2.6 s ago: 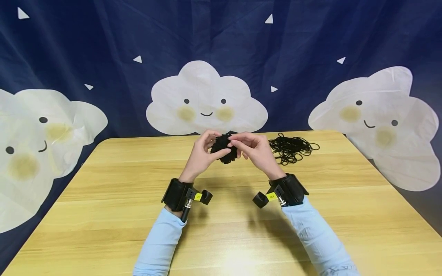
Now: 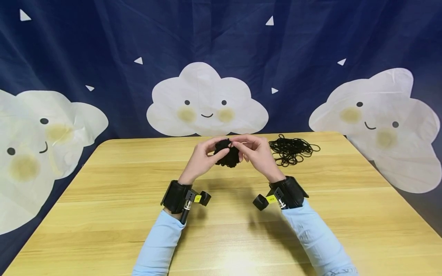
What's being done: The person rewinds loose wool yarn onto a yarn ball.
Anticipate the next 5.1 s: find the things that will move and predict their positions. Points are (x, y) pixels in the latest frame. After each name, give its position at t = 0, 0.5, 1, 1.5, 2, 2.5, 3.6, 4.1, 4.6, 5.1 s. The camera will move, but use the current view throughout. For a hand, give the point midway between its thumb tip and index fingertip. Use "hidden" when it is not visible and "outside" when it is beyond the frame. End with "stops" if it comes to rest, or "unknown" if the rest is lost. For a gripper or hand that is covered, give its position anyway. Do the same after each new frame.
black yarn ball: (227, 153) (230, 159) (230, 153) (220, 142) (220, 145) (227, 154) (230, 154) (222, 143) (220, 145) (227, 158)
left hand: (229, 145) (231, 154) (226, 150) (212, 139) (218, 143) (228, 145) (227, 150) (215, 141) (216, 141) (230, 150)
right hand: (232, 142) (232, 142) (235, 149) (223, 160) (225, 153) (231, 143) (236, 146) (226, 157) (224, 153) (228, 147)

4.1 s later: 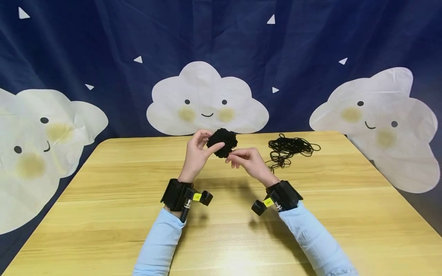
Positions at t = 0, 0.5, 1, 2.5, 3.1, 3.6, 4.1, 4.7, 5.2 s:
black yarn ball: (222, 143) (220, 145) (228, 158) (221, 150) (220, 143) (226, 147) (227, 158) (228, 165) (219, 156)
left hand: (216, 141) (217, 141) (231, 150) (219, 145) (214, 137) (219, 141) (226, 149) (229, 158) (221, 154)
right hand: (227, 157) (225, 153) (230, 148) (234, 148) (224, 160) (220, 166) (231, 156) (235, 142) (238, 146)

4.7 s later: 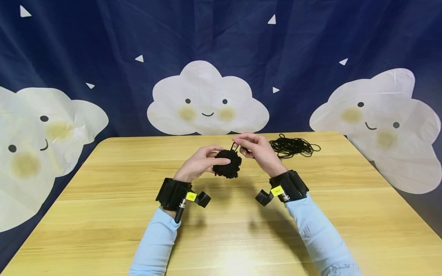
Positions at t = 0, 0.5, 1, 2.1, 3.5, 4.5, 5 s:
black yarn ball: (227, 163) (218, 154) (208, 144) (216, 145) (220, 152) (224, 152) (228, 168)
left hand: (228, 156) (220, 152) (207, 140) (214, 137) (220, 144) (220, 143) (229, 160)
right hand: (234, 140) (237, 144) (241, 150) (263, 132) (225, 157) (228, 163) (235, 145)

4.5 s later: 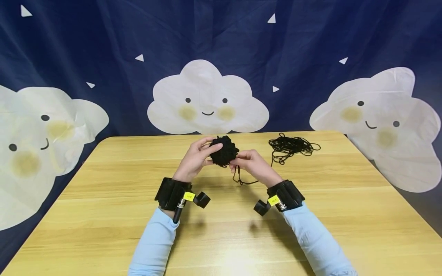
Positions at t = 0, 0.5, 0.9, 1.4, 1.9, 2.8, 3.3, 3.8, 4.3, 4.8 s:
black yarn ball: (224, 151) (228, 167) (222, 157) (217, 150) (216, 146) (222, 150) (228, 162) (226, 160) (222, 147) (224, 149)
left hand: (220, 142) (229, 158) (221, 146) (216, 142) (214, 141) (218, 143) (226, 154) (223, 155) (216, 138) (219, 142)
right hand: (228, 162) (235, 144) (233, 145) (228, 156) (220, 173) (228, 162) (237, 146) (227, 148) (219, 167) (225, 169)

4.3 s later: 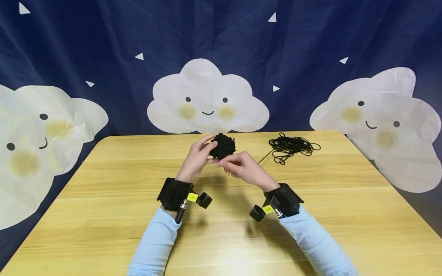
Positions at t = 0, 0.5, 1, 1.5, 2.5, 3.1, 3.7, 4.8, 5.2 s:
black yarn ball: (222, 146) (224, 148) (228, 154) (232, 163) (221, 147) (223, 147) (227, 157) (219, 148) (221, 145)
left hand: (216, 138) (219, 141) (224, 147) (231, 157) (218, 146) (217, 143) (224, 152) (218, 141) (216, 139)
right hand: (220, 167) (225, 169) (233, 162) (234, 149) (228, 155) (225, 169) (237, 153) (227, 157) (221, 167)

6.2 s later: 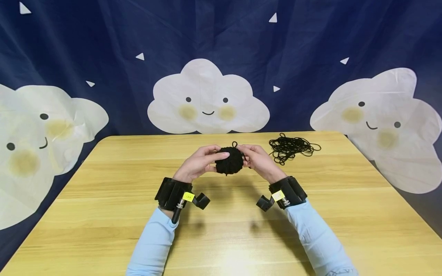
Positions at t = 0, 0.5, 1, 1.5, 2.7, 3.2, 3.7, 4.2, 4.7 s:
black yarn ball: (229, 160) (229, 161) (227, 160) (224, 156) (226, 152) (231, 163) (226, 157) (222, 146) (227, 150)
left hand: (226, 155) (225, 158) (227, 152) (222, 149) (222, 145) (230, 157) (223, 152) (216, 144) (220, 147)
right hand: (236, 150) (236, 146) (230, 151) (226, 158) (234, 166) (236, 151) (232, 151) (221, 171) (230, 161)

